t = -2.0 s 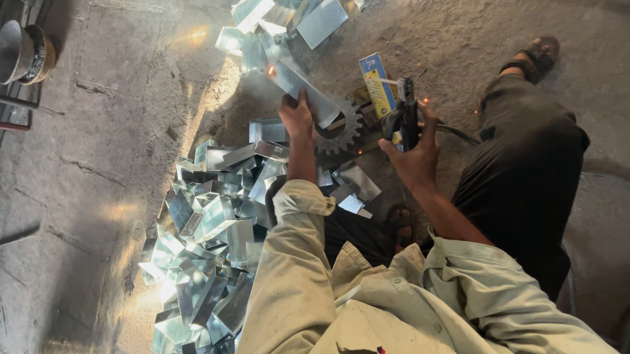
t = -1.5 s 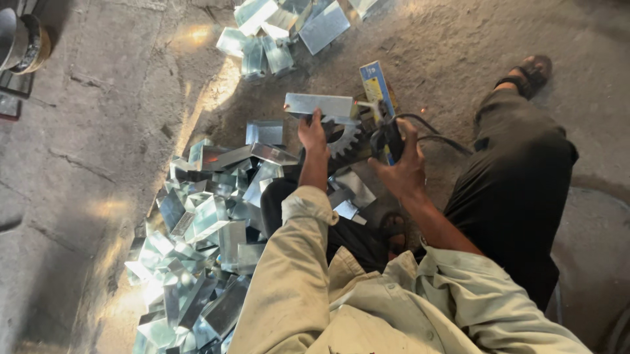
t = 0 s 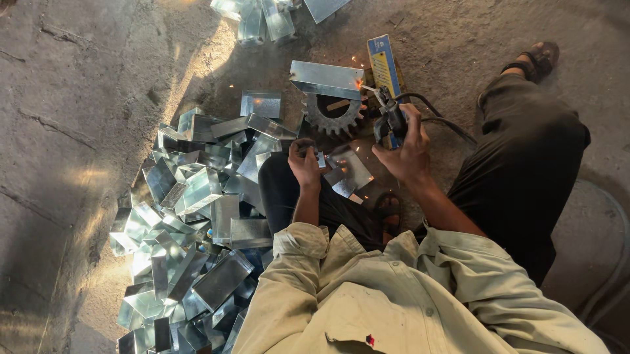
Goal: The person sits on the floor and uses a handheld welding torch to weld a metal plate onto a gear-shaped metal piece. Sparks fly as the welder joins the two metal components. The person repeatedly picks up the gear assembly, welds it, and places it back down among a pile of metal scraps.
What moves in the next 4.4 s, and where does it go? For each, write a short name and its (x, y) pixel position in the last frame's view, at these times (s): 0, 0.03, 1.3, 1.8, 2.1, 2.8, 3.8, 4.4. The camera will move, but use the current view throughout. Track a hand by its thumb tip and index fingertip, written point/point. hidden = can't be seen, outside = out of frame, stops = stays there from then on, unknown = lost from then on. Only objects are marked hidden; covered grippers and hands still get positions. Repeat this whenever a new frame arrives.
black welding electrode holder: (391, 120) (391, 120) (415, 108) (416, 107) (409, 109) (405, 103) (399, 107) (415, 101)
shiny sheet metal box: (327, 80) (327, 80) (331, 89) (331, 89) (341, 87) stops
left hand: (310, 145)/(310, 141) (310, 146)/(310, 142) (322, 77)/(323, 71) (332, 89)/(334, 82) (347, 81)/(349, 72) (311, 140)/(303, 127) (310, 136)/(311, 131) (304, 124)/(297, 114)
right hand: (375, 143)/(402, 105) (375, 144)/(402, 106) (390, 131)/(431, 96) (389, 131)/(431, 95) (384, 133)/(422, 96) (381, 132)/(411, 95) (376, 133)/(410, 94) (387, 125)/(429, 90)

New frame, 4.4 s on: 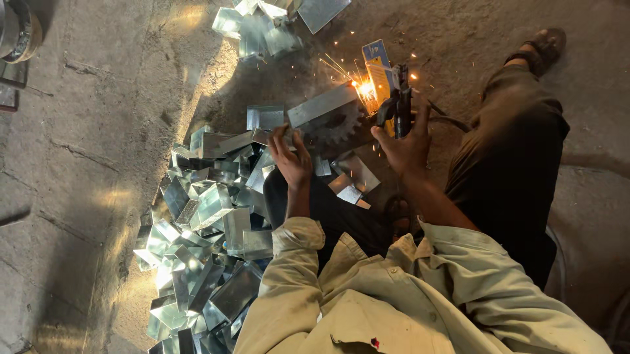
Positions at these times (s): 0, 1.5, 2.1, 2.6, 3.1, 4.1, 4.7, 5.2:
black welding electrode holder: (400, 103) (385, 118) (381, 117) (389, 109) (406, 99) (383, 104) (376, 113) (381, 110)
shiny sheet metal box: (323, 106) (323, 106) (323, 106) (316, 96) (310, 88) hidden hidden hidden
left hand: (296, 134)/(288, 124) (303, 133)/(302, 131) (300, 144)/(300, 143) (299, 143)/(301, 141) (310, 71)/(317, 75) (234, 234)/(215, 236) (255, 244)/(236, 233) (270, 198)/(260, 196)
right hand: (375, 129)/(412, 92) (367, 144)/(394, 103) (367, 143)/(390, 103) (371, 137)/(401, 98) (380, 124)/(419, 85) (366, 132)/(397, 95) (361, 139)/(386, 99) (365, 137)/(391, 100)

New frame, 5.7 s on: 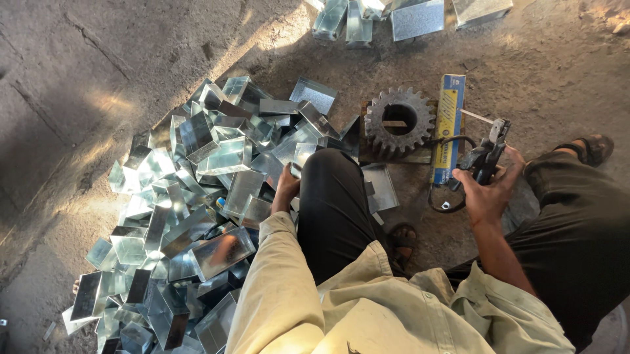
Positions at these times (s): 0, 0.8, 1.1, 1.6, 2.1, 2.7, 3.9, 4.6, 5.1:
black welding electrode holder: (487, 154) (495, 158) (501, 154) (496, 149) (497, 145) (502, 145) (510, 144) (507, 144) (516, 143)
shiny sheet metal box: (304, 157) (376, 98) (414, 103) (422, 103) (422, 100) (422, 101) (434, 100) (436, 110) (432, 106)
left hand: (310, 172)/(287, 159) (359, 102)/(358, 83) (413, 100)/(421, 88) (402, 132)/(417, 107) (398, 133)/(416, 105) (404, 134)/(412, 112) (416, 130)/(413, 107) (434, 101)/(424, 90) (419, 126)/(424, 126)
right hand: (456, 171)/(505, 148) (462, 172)/(512, 152) (467, 167)/(517, 147) (463, 162)/(516, 139) (463, 159)/(514, 135) (466, 160)/(518, 141) (474, 157)/(525, 142) (470, 158)/(527, 139) (475, 155)/(534, 137)

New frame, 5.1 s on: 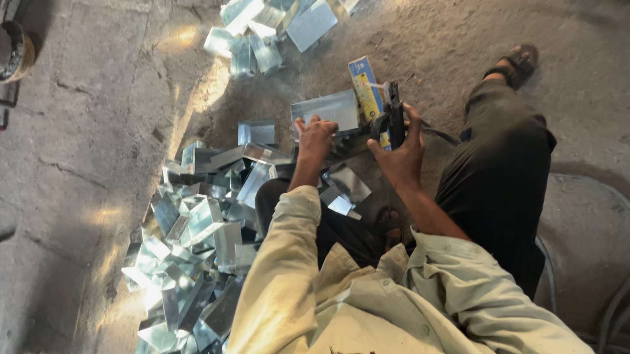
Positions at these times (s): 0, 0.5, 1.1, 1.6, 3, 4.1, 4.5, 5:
black welding electrode holder: (394, 117) (384, 128) (380, 132) hidden (397, 121) (400, 119) (389, 125) (375, 131)
shiny sheet metal box: (326, 114) (325, 120) (319, 125) (319, 125) (319, 125) (326, 119) (316, 107) (316, 105)
left hand: (332, 132)/(337, 130) (321, 113)/(325, 102) (372, 212)/(374, 202) (371, 208)/(371, 196) (356, 184)/(357, 171) (310, 111)/(310, 100) (314, 111)/(316, 106) (316, 126)/(313, 108)
right hand: (370, 143)/(404, 106) (366, 152)/(394, 119) (365, 156)/(388, 121) (367, 152)/(392, 117) (376, 141)/(408, 113) (377, 143)/(410, 109) (371, 148)/(398, 111) (361, 155)/(383, 116)

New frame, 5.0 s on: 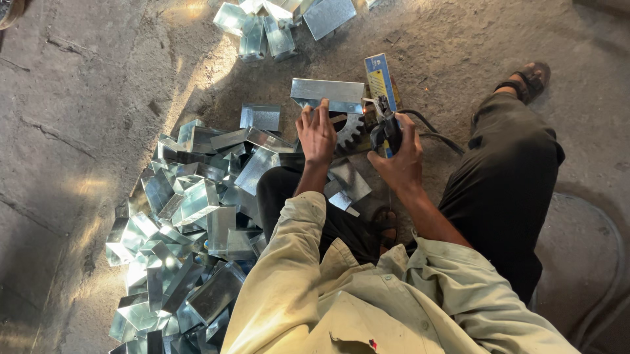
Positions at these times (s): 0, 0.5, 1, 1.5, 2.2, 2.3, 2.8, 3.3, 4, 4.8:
black welding electrode holder: (387, 128) (387, 126) (407, 117) (407, 120) (413, 116) (418, 115) (418, 116) (415, 116) (402, 126) hidden
shiny sheet metal box: (328, 95) (326, 95) (330, 93) (336, 84) (350, 110) (349, 114) (345, 121) (327, 110) (336, 101) hidden
left hand: (324, 117)/(324, 98) (326, 117)/(323, 100) (327, 109)/(310, 80) (338, 100)/(329, 72) (336, 110)/(331, 104) (351, 126)/(349, 114) (337, 126)/(348, 114) (329, 106)/(338, 100) (336, 92)/(338, 78) (386, 214)/(383, 203)
right hand: (370, 151)/(397, 113) (370, 151)/(395, 115) (383, 140)/(417, 115) (385, 141)/(418, 109) (387, 138)/(426, 105) (391, 137)/(432, 107) (392, 136)/(433, 105) (389, 138)/(428, 108) (376, 148)/(408, 114) (372, 145)/(402, 119)

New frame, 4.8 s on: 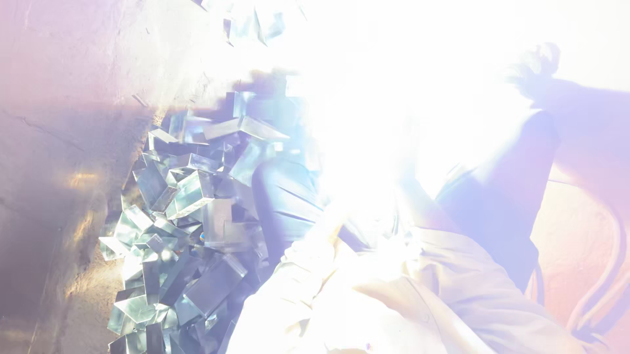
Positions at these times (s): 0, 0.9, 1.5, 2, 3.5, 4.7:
black welding electrode holder: hidden (387, 120) (386, 118) (401, 106) (395, 109) (393, 114)
left hand: (378, 205)/(375, 194) (372, 204)/(369, 192) (371, 204)/(368, 193) (341, 138)/(339, 123) (236, 221)/(213, 222) (209, 163)/(199, 146)
right hand: (364, 136)/(395, 108) (362, 142)/(396, 107) (365, 141)/(390, 110) (372, 127)/(413, 101) (377, 132)/(402, 100) (372, 137)/(403, 106)

